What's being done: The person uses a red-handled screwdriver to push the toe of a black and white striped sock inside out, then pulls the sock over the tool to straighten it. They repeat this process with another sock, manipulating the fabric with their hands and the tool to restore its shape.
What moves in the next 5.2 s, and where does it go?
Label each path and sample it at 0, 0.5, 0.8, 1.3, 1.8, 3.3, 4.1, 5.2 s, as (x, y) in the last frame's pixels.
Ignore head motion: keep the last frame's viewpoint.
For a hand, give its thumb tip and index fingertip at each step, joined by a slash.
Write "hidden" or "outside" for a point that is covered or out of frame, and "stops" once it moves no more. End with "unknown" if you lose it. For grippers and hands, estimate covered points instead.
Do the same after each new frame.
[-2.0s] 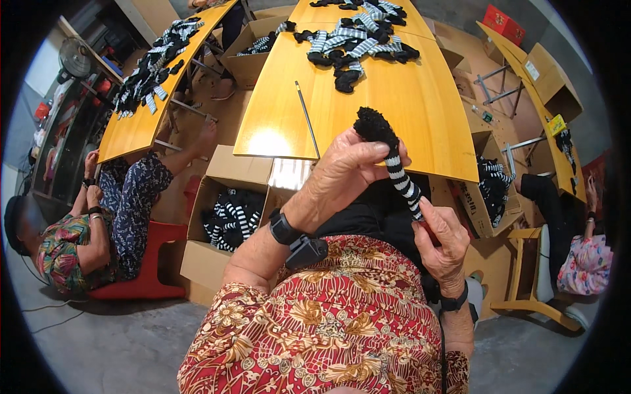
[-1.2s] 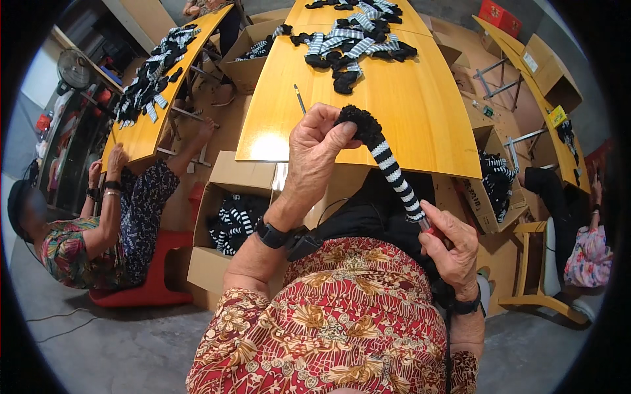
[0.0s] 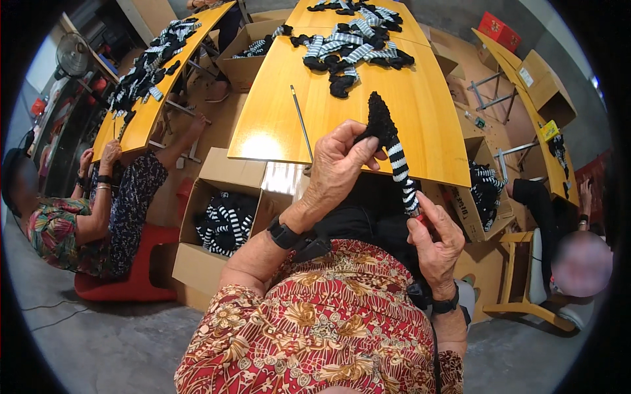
red-handled screwdriver: (418, 218) (410, 219) (408, 223) (415, 221) (416, 216) (428, 221) (423, 234) (410, 220)
black and white striped sock: (395, 151) (379, 157) (384, 152) (392, 157) (403, 149) (399, 159) (386, 170) (373, 158)
left hand: (378, 140)/(378, 135) (360, 124)/(362, 115) (360, 119)/(357, 114) (372, 133)/(377, 122) (386, 134)/(383, 130) (361, 125)/(362, 88) (361, 134)/(365, 127) (351, 122)/(361, 123)
right hand: (414, 222)/(419, 194) (408, 221)/(410, 194) (406, 231)/(410, 200) (414, 223)/(419, 198) (416, 225)/(422, 193) (427, 228)/(428, 198) (424, 244)/(420, 213) (416, 227)/(415, 203)

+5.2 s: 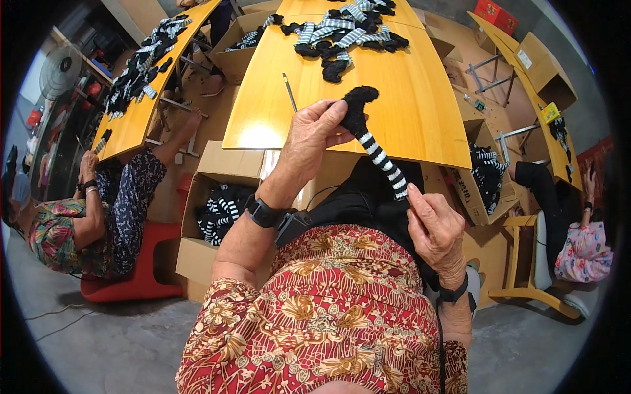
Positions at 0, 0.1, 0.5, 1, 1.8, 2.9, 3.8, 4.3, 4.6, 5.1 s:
red-handled screwdriver: (409, 204) (412, 203) (410, 206) (411, 204) (415, 149) (398, 88) (404, 215) (399, 202) (395, 203) (405, 203)
black and white striped sock: (368, 141) (372, 137) (373, 139) (390, 138) (305, 107) (368, 156) (353, 139) (357, 132) (357, 136) (377, 153)
left hand: (343, 105)/(353, 106) (340, 107)/(346, 105) (348, 105)/(350, 104) (369, 123)/(364, 118) (292, 92)/(289, 85) (376, 156)/(386, 158) (343, 119)/(361, 121) (364, 130)/(374, 129) (370, 138)/(375, 137) (402, 167)/(409, 169)
right hand: (415, 211)/(413, 186) (414, 211)/(414, 182) (412, 216)/(412, 185) (417, 203)/(410, 178) (432, 183)/(433, 162) (387, 121)/(392, 107) (422, 253)/(421, 225) (407, 232)/(414, 196) (404, 234)/(412, 197) (403, 207)/(406, 174)

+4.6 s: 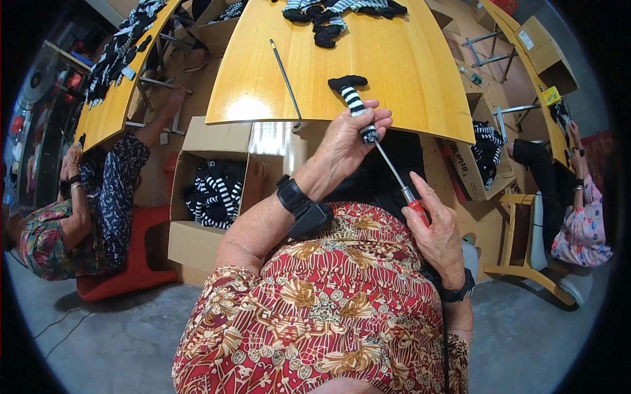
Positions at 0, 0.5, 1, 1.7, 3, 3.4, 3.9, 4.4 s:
red-handled screwdriver: (398, 178) (410, 178) (432, 199) (435, 204) (409, 193) (397, 180) (417, 151) (388, 45)
black and white striped sock: (355, 104) (378, 123) (392, 139) (399, 143) (375, 137) (321, 117) (216, 173) hidden
left hand: (369, 107)/(374, 105) (406, 139)/(412, 141) (368, 111)/(373, 97) (377, 114)/(374, 116) (344, 100)/(358, 101) (287, 85)/(309, 82) (195, 148)/(207, 142) (254, 96)/(259, 90)
right hand: (409, 212)/(417, 172) (407, 182)/(412, 147) (428, 204)/(425, 180) (432, 206)/(425, 186) (415, 195)/(414, 172) (427, 213)/(425, 191) (435, 187)/(433, 169) (404, 64)/(401, 61)

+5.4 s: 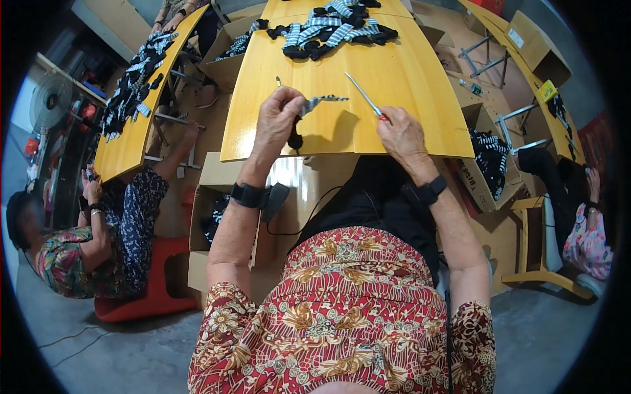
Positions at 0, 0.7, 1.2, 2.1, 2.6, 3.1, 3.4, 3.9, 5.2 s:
red-handled screwdriver: (372, 104) (366, 110) (375, 102) (352, 110) (355, 115) stops
black and white striped sock: (305, 108) (337, 130) (370, 145) (309, 90) (322, 92) (336, 94) (390, 112) (418, 153) (424, 137)
left hand: (304, 99)/(305, 102) (332, 115)/(335, 118) (347, 138)/(342, 128) (294, 77)/(296, 77) (297, 73)/(298, 70) (322, 76)/(324, 75) (376, 83)/(372, 74) (406, 194)/(402, 173) (413, 145)/(410, 141)
right hand: (385, 122)/(385, 118) (376, 123)/(372, 111) (398, 134)/(398, 129) (359, 149)/(361, 140) (365, 133)/(365, 118) (392, 87)/(395, 55) (402, 128)/(399, 127) (422, 163)/(423, 160) (413, 165)/(419, 152)

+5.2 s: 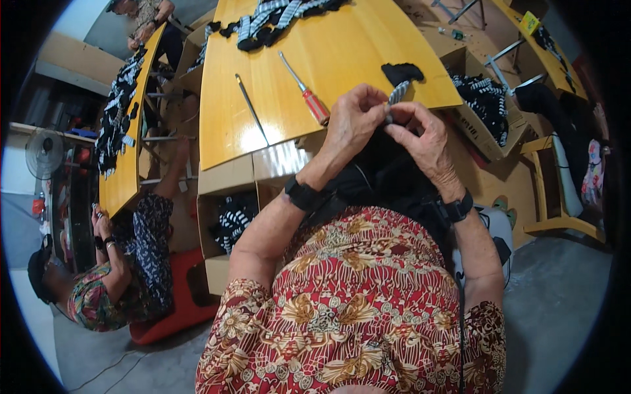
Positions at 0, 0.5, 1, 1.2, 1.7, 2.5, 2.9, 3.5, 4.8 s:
black and white striped sock: (398, 93) (397, 90) (404, 86) (400, 89) (399, 89) (400, 99) (410, 82) (375, 90) (405, 100)
left hand: (387, 105)/(384, 101) (385, 116)/(381, 104) (388, 109)/(382, 98) (387, 112)/(378, 96) (397, 108)/(390, 95) (389, 112)/(389, 112) (409, 81)/(407, 81) (393, 111)/(393, 111) (401, 89)/(399, 89)
right hand: (392, 126)/(395, 110) (397, 119)/(395, 112) (400, 113)/(397, 108) (398, 117)/(395, 112) (404, 105)/(402, 104) (391, 117)/(399, 112) (416, 88)/(416, 84) (403, 114)/(408, 113) (415, 94)/(413, 97)

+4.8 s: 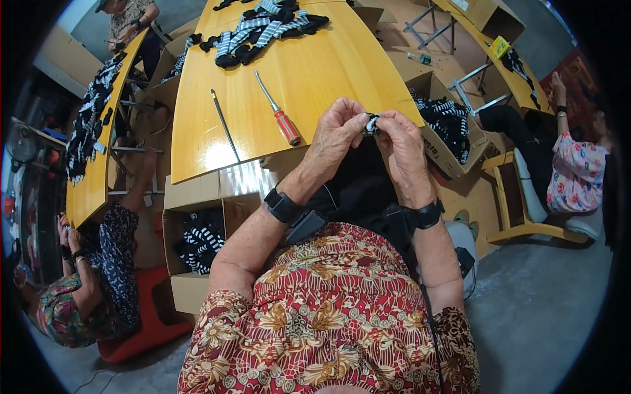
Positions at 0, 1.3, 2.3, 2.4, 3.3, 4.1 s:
black and white striped sock: (371, 125) (365, 142) (359, 126) (360, 128) (353, 130) (363, 131)
left hand: (368, 115)/(366, 115) (359, 128)/(362, 125) (353, 122)/(353, 115) (350, 124)/(353, 118) (346, 127)/(348, 127) (361, 140)/(358, 135)
right hand: (380, 120)/(378, 122) (376, 136)/(373, 139) (368, 132)/(371, 134) (369, 132)/(372, 133) (365, 129)/(366, 133) (371, 142)/(373, 141)

